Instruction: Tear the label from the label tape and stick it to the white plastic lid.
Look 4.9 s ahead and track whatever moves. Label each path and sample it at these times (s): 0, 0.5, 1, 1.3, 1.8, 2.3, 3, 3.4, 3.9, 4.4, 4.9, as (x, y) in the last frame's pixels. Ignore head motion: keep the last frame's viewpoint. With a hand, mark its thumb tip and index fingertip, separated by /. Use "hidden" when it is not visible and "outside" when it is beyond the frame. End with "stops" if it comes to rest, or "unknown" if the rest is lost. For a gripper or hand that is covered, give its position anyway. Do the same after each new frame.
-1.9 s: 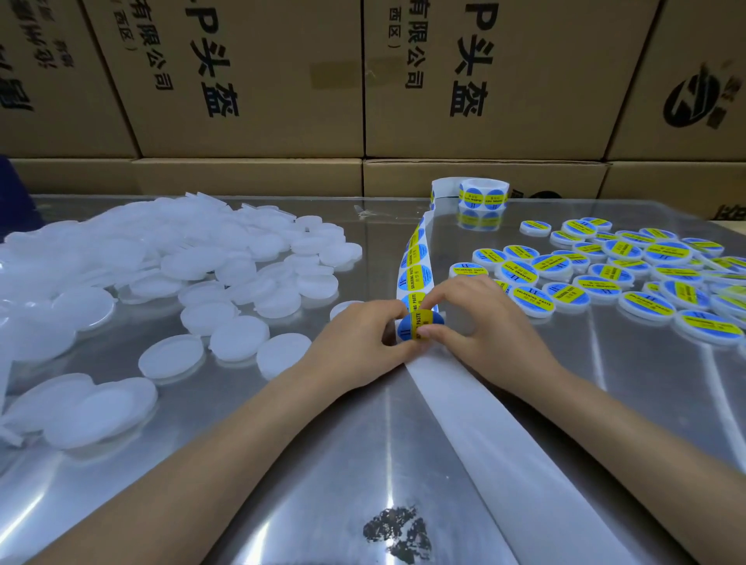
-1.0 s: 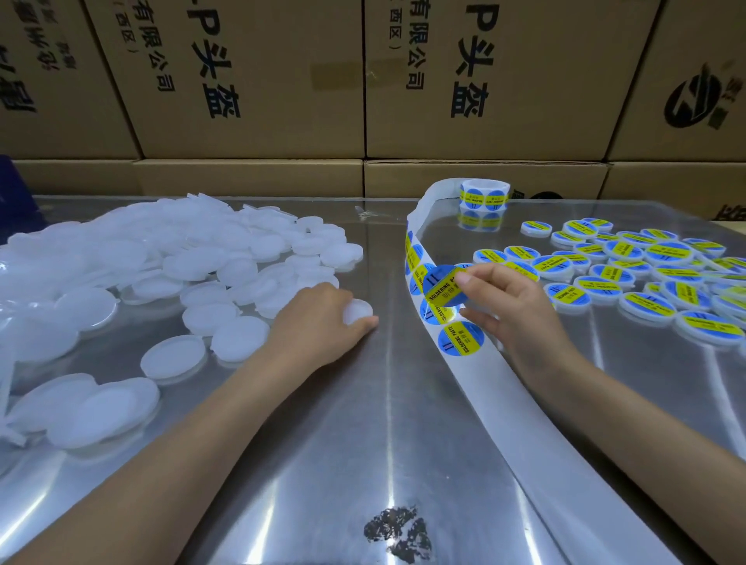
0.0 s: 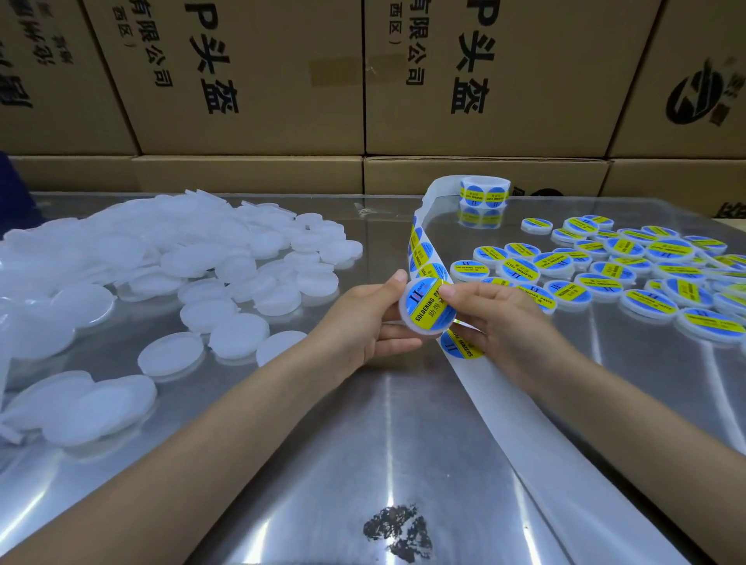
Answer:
white tape strip with blue and yellow labels: (474, 367) (474, 367) (474, 367) (474, 367) (474, 367) (474, 367) (491, 371) (459, 367) (439, 363) (431, 363) (428, 362)
white plastic lid: (425, 306) (429, 306) (426, 292) (449, 304) (446, 309) (486, 299) (523, 305) (547, 309) stops
round blue and yellow label: (428, 305) (432, 306) (427, 292) (452, 304) (448, 308) (486, 297) (524, 304) (547, 307) stops
round blue and yellow label: (463, 343) (463, 343) (463, 343) (463, 343) (463, 343) (463, 343) (463, 343) (444, 338) (429, 327) (429, 323) (423, 321)
left hand: (406, 269)/(432, 292) (412, 268)/(438, 294) (434, 289)/(444, 289) (441, 280)/(458, 300) (465, 293)/(456, 302) (387, 304)/(341, 310) (466, 369)/(459, 312) (445, 347)/(435, 315) (434, 340)/(426, 314) (422, 335)/(426, 329) (417, 328)/(419, 330)
right hand: (442, 290)/(432, 299) (436, 291)/(430, 300) (431, 284)/(435, 269) (429, 288)/(434, 289) (454, 258)/(452, 330) (494, 268)/(497, 302) (514, 294)/(517, 288) (442, 349)/(427, 304) (422, 337)/(414, 307) (424, 333)/(423, 316) (418, 323)/(419, 314)

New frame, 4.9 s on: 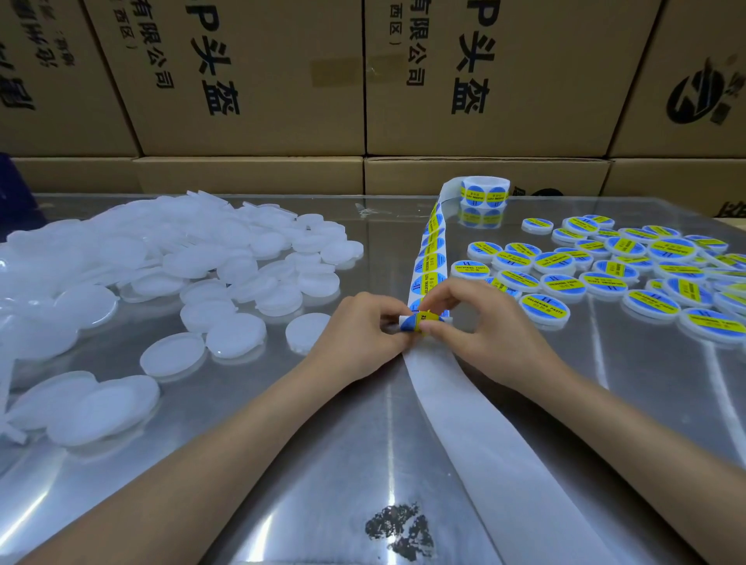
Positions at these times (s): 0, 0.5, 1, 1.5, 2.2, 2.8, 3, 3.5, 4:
white tape strip with blue and yellow labels: (429, 361) (451, 357) (461, 356) (482, 369) stops
white plastic lid: (310, 332) (310, 332) (310, 332) (352, 323) (427, 306) (436, 306) (438, 304) (441, 306) (457, 303)
round blue and yellow label: (424, 320) (436, 301) (449, 278) (442, 281) (441, 302) (439, 305) (441, 303) (442, 305) (459, 304)
left hand: (418, 328)/(420, 330) (452, 365)/(437, 326) (443, 349)/(436, 315) (441, 344)/(441, 300) (448, 337)/(423, 237) (459, 334)/(431, 235) (462, 332)/(432, 231) (466, 332)/(436, 231) (480, 335)/(459, 244)
right hand: (419, 323)/(420, 314) (460, 255)/(442, 305) (462, 260)/(455, 267) (454, 270)/(449, 270) (453, 284)/(434, 282) (446, 289)/(431, 289) (446, 289)/(433, 290) (441, 283)/(465, 224) (468, 251)/(465, 331)

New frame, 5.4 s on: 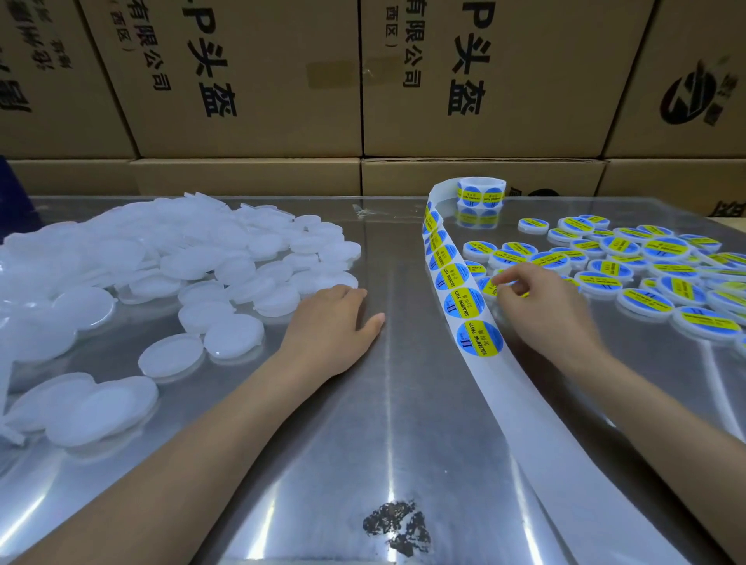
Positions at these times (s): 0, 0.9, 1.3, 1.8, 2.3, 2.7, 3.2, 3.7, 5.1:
white tape strip with blue and yellow labels: (491, 368) (491, 368) (491, 368) (491, 368) (500, 369) (461, 365) (458, 367) (464, 367) (489, 363)
white plastic lid: hidden hidden (527, 277) (517, 315) (537, 309) (556, 304) stops
white plastic lid: hidden (369, 309) (370, 310) (370, 309) (369, 304) (362, 303) (362, 303) (362, 303) (434, 293)
round blue and yellow label: hidden hidden (525, 277) (517, 314) (537, 308) (556, 302) stops
round blue and yellow label: (479, 338) (479, 338) (479, 338) (479, 338) (487, 340) (447, 330) (440, 329) (448, 339) (434, 292)
left hand: (381, 309)/(358, 303) (390, 311)/(384, 301) (389, 312)/(385, 303) (389, 311)/(384, 300) (385, 313)/(376, 314) (436, 336)/(428, 296) (436, 344)/(431, 311) (448, 352)/(439, 320) (409, 273)/(434, 282)
right hand: (504, 285)/(491, 279) (510, 308)/(513, 287) (535, 258)/(524, 252) (523, 287)/(499, 289) (467, 329)/(455, 299) (434, 332)/(437, 302) (427, 330)/(428, 311) (425, 295)/(439, 317) (453, 274)/(438, 271)

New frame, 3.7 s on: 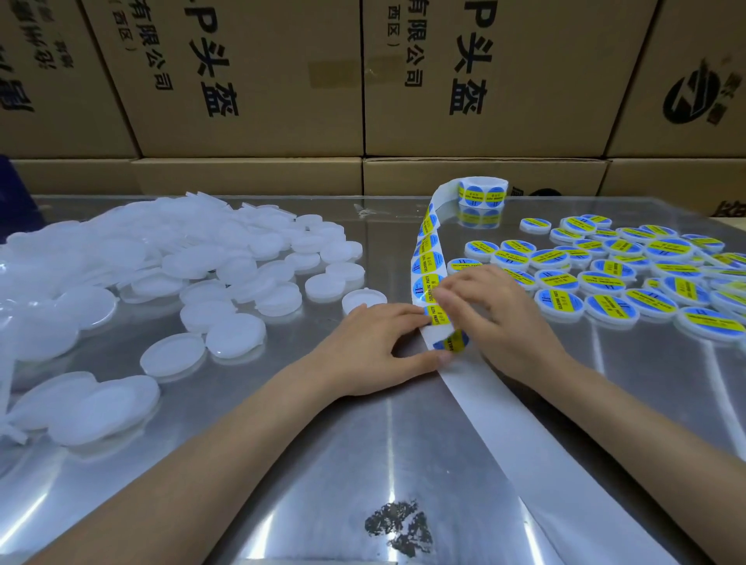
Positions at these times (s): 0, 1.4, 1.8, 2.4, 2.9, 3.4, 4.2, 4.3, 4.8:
white tape strip with blue and yellow labels: (466, 367) (492, 364) stops
white plastic lid: (559, 304) (559, 304) (559, 304) (559, 304) (559, 304) (559, 304) (559, 304) (559, 304) (579, 308)
white plastic lid: (364, 303) (436, 293) (437, 292) (439, 282) (445, 288) (460, 302) (423, 300) (424, 304) (493, 294)
round blue and yellow label: (559, 302) (559, 302) (559, 302) (559, 302) (559, 302) (559, 302) (559, 302) (559, 302) (579, 306)
round blue and yellow label: (452, 339) (437, 289) (438, 289) (440, 281) (445, 286) (462, 300) (423, 297) (424, 302) (493, 292)
left hand: (450, 352)/(441, 319) (411, 273)/(436, 282) (411, 273)/(435, 283) (412, 265)/(437, 276) (417, 265)/(444, 281) (432, 275)/(455, 291) (404, 251)/(421, 287) (402, 253)/(430, 291) (381, 298)/(367, 277)
right hand: (427, 295)/(441, 317) (455, 274)/(440, 270) (454, 273)/(445, 271) (447, 265)/(454, 265) (430, 289)/(431, 269) (467, 252)/(465, 317) (436, 268)/(410, 310) (439, 267)/(412, 312) (502, 266)/(502, 299)

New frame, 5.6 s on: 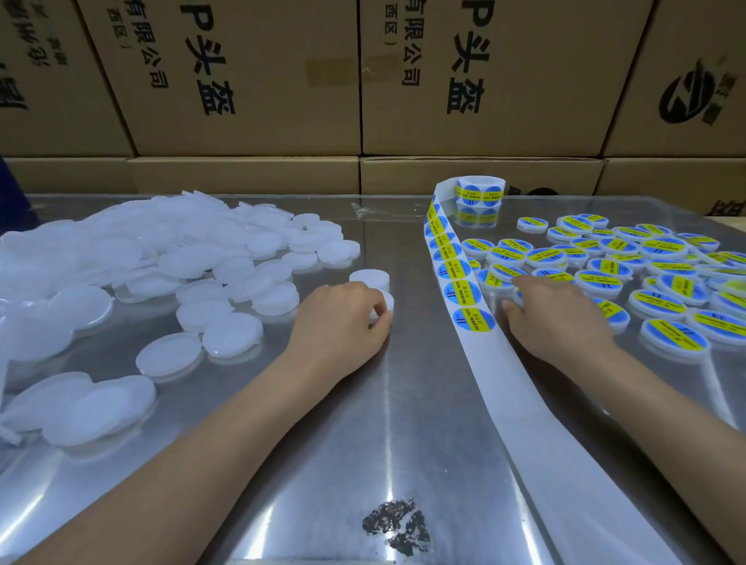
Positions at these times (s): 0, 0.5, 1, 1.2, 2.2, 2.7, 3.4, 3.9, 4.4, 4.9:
white tape strip with blue and yellow labels: (487, 353) (465, 359) (456, 364) (455, 365) (480, 357) stops
white plastic lid: (519, 296) (537, 298) stops
white plastic lid: (377, 304) (371, 300) (371, 300) (371, 300) (400, 320) (422, 306) (434, 306) (436, 304) (447, 303) (456, 300)
round blue and yellow label: (519, 294) (537, 296) stops
round blue and yellow label: (473, 319) (450, 327) (440, 322) (439, 321) (449, 282) (441, 300) (439, 304) (438, 302) (449, 303) (459, 299)
left hand: (385, 303)/(383, 311) (427, 329)/(420, 312) (427, 334)/(433, 297) (427, 335)/(427, 311) (419, 331)/(407, 312) (445, 333)/(423, 266) (460, 336)/(429, 254) (465, 330)/(423, 251) (475, 332)/(437, 254) (476, 327)/(452, 250)
right hand: (508, 295)/(518, 282) (441, 335)/(438, 290) (426, 340)/(429, 294) (425, 337)/(432, 307) (457, 267)/(450, 273) (449, 284)/(437, 287) (443, 285)/(431, 290) (441, 285)/(437, 289) (440, 275)/(439, 275) (466, 254)/(477, 326)

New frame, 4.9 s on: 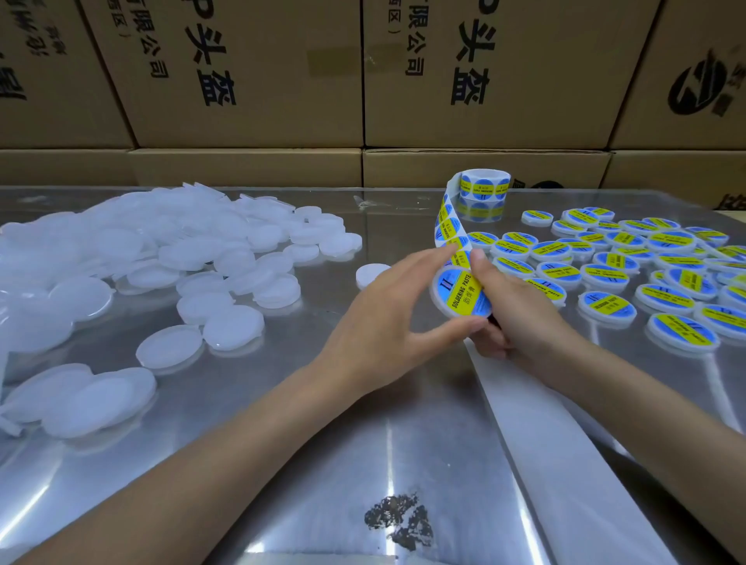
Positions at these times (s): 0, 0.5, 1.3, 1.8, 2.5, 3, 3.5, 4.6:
white tape strip with blue and yellow labels: (495, 365) (495, 365) (495, 365) (484, 350) (482, 352) (472, 362) (476, 363) (486, 370)
white plastic lid: (460, 292) (460, 287) (512, 308) hidden hidden hidden hidden hidden
white plastic lid: (374, 276) (374, 276) (374, 276) (374, 276) (374, 276) (374, 276) (374, 276) (419, 310)
round blue and yellow label: (463, 292) (461, 285) (511, 305) hidden hidden hidden hidden hidden
round blue and yellow label: (473, 310) (473, 310) (473, 310) (473, 310) (467, 304) (454, 325) (461, 266) (456, 279)
left hand: (480, 320)/(457, 242) (449, 312)/(472, 296) (472, 372)/(476, 329) (468, 363)/(463, 336) (463, 342)/(460, 327) (469, 334)/(452, 331) (473, 333)/(442, 355) (430, 325)/(417, 302)
right hand: (471, 247)/(481, 320) (466, 256)/(473, 306) (525, 254)/(525, 262) (553, 296)/(550, 275) (451, 319)/(453, 280) (436, 297)/(450, 312) (476, 242)/(465, 247) (467, 264)/(451, 266)

